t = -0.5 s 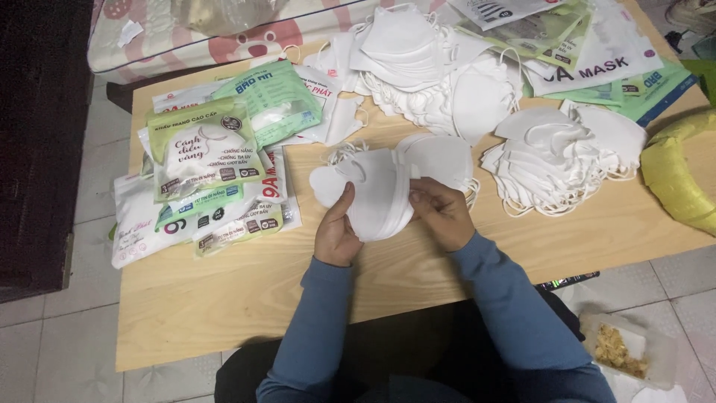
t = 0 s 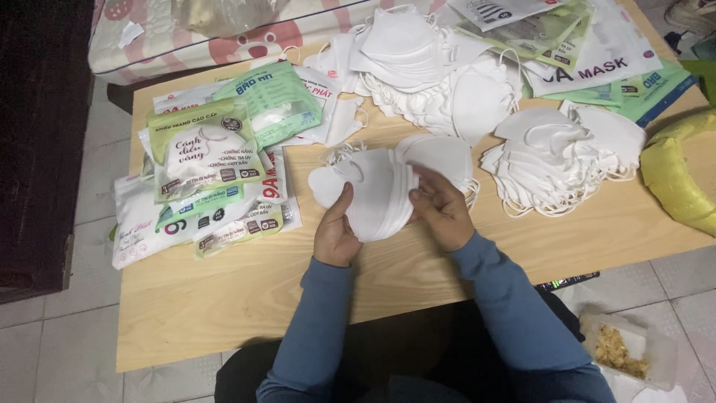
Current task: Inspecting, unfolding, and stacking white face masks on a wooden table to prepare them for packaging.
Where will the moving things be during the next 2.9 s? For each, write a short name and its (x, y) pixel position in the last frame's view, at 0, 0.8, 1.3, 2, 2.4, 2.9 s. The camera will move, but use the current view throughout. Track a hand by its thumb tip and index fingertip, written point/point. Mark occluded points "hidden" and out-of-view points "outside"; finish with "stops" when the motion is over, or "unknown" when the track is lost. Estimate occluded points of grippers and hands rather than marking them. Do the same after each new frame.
right hand: (413, 192)/(410, 164) (416, 196)/(413, 175) (417, 193)/(412, 180) (412, 193)/(409, 174) (414, 188)/(416, 158) (407, 193)/(413, 158)

